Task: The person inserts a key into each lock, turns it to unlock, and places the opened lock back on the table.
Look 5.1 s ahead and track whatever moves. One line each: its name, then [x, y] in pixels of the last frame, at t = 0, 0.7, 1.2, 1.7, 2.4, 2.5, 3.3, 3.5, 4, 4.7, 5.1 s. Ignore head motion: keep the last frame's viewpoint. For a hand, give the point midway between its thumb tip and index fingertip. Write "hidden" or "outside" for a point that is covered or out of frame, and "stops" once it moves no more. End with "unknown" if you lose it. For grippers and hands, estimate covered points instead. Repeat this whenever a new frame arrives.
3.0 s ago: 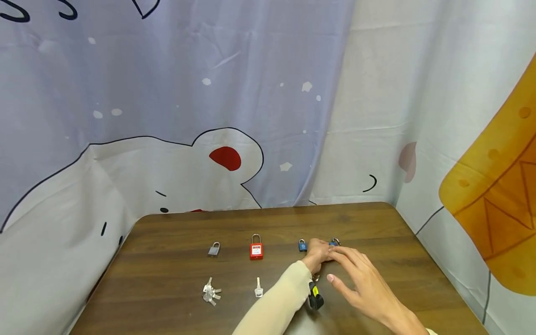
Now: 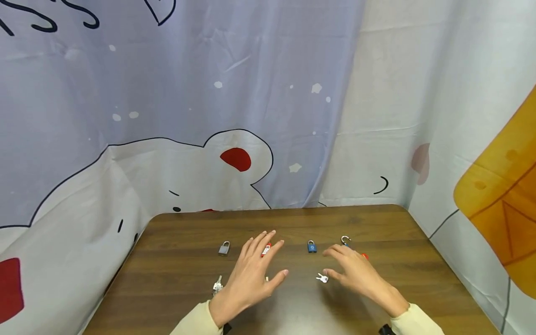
pair of small silver keys: [322, 278] [321, 277] [320, 277] [320, 277] [320, 270] [319, 270] [312, 254] [309, 251] [304, 251] [291, 259] [290, 262]
left hand: [283, 254] [280, 262] stops
right hand: [319, 261] [318, 275] [318, 275] [319, 275] [318, 267] [318, 266] [311, 252] [309, 251] [303, 252] [291, 258] [290, 261]

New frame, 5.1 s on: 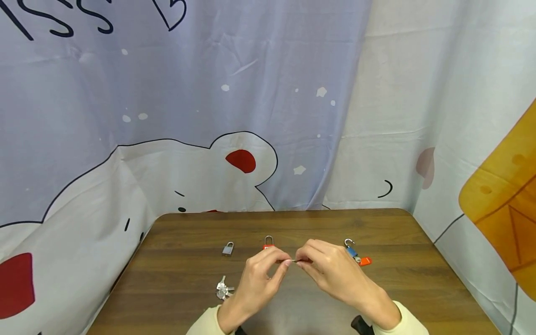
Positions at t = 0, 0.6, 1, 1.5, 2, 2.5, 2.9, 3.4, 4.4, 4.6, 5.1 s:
small blue padlock: [314, 248] [314, 248] [314, 248] [314, 248] [314, 248] [314, 248] [314, 248] [314, 246] [316, 248] [318, 245] [314, 228]
pair of small silver keys: [294, 261] [298, 263] [296, 263] [301, 260] [317, 255] [332, 253] [334, 256] [336, 258] [338, 259] [339, 258] [337, 250]
left hand: [288, 259] [289, 261] [288, 261] [286, 255] [293, 239] [305, 232] [304, 238] [310, 247] [310, 249] [313, 247] [313, 231]
right hand: [294, 260] [292, 263] [293, 265] [302, 263] [317, 259] [331, 259] [335, 263] [336, 264] [338, 265] [340, 264] [338, 257]

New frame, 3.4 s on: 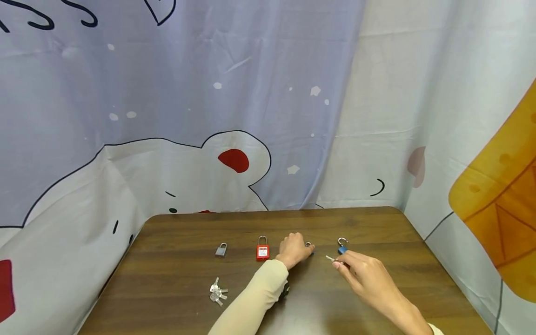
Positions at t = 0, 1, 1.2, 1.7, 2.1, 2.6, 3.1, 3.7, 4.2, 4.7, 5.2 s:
small blue padlock: [309, 247] [311, 248] [312, 246] [309, 230] [308, 225] [304, 224] [293, 223] [285, 224] [282, 225] [283, 228] [283, 230]
pair of small silver keys: [331, 259] [333, 259] [334, 258] [332, 251] [331, 246] [325, 240] [317, 240] [307, 239] [297, 243] [294, 239] [293, 239]
left hand: [304, 247] [304, 248] [307, 246] [307, 231] [306, 225] [302, 224] [294, 222] [284, 220] [280, 220] [280, 223] [281, 224]
right hand: [331, 265] [333, 266] [335, 265] [333, 258] [332, 252] [326, 245] [317, 245] [306, 245] [295, 250] [291, 245] [290, 245]

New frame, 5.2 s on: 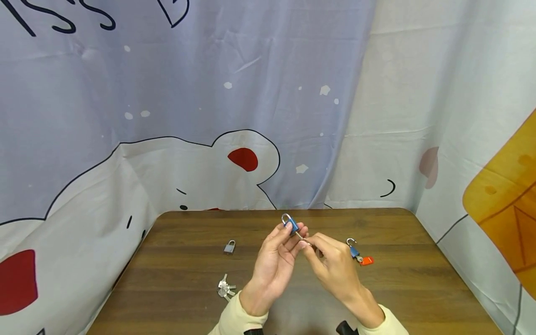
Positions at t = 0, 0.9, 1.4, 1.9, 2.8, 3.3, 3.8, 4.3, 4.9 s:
small blue padlock: [291, 224] [292, 227] [296, 232] [297, 233] [297, 236] [299, 238] [297, 237] [295, 236] [296, 244]
pair of small silver keys: [301, 237] [302, 239] [304, 242] [305, 243] [305, 246] [303, 248] [302, 250] [300, 252] [299, 263]
left hand: [288, 222] [290, 225] [295, 230] [297, 232] [296, 237] [297, 238] [296, 238] [294, 237] [296, 246]

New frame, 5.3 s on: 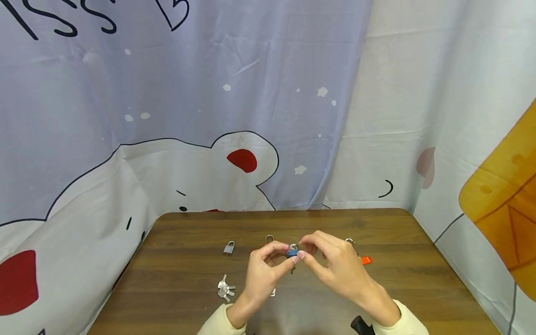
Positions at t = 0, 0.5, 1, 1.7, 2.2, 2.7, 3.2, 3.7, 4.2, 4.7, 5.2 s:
small blue padlock: [292, 251] [292, 259] [293, 261] [298, 258] [299, 259] [299, 250] [303, 245] [310, 243] [312, 248] stops
pair of small silver keys: [293, 269] hidden hidden hidden hidden [289, 258] [301, 260] [310, 262] stops
left hand: [294, 253] [295, 259] [295, 260] [290, 256] [292, 258] [293, 250] [301, 245] [307, 244] [308, 250] stops
right hand: [296, 249] [294, 255] [298, 253] [301, 253] [307, 258] [313, 237] [314, 249] [316, 268] [312, 281] stops

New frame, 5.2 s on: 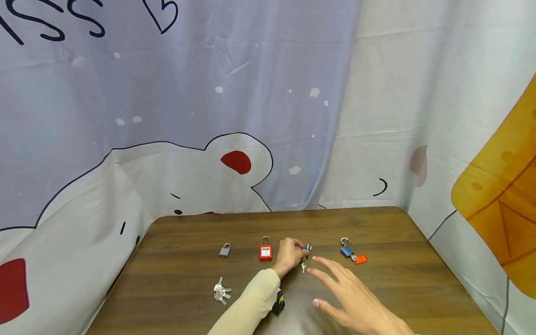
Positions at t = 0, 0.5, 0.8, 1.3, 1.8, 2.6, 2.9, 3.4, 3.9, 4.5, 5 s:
left hand: [303, 249] [300, 248] [300, 246] [305, 240] [299, 235] [275, 238] [269, 239] [263, 241] stops
right hand: [307, 283] [308, 283] [307, 280] [301, 266] [297, 253] [296, 241] [286, 243] [273, 252] [269, 267] [266, 288] [265, 291]

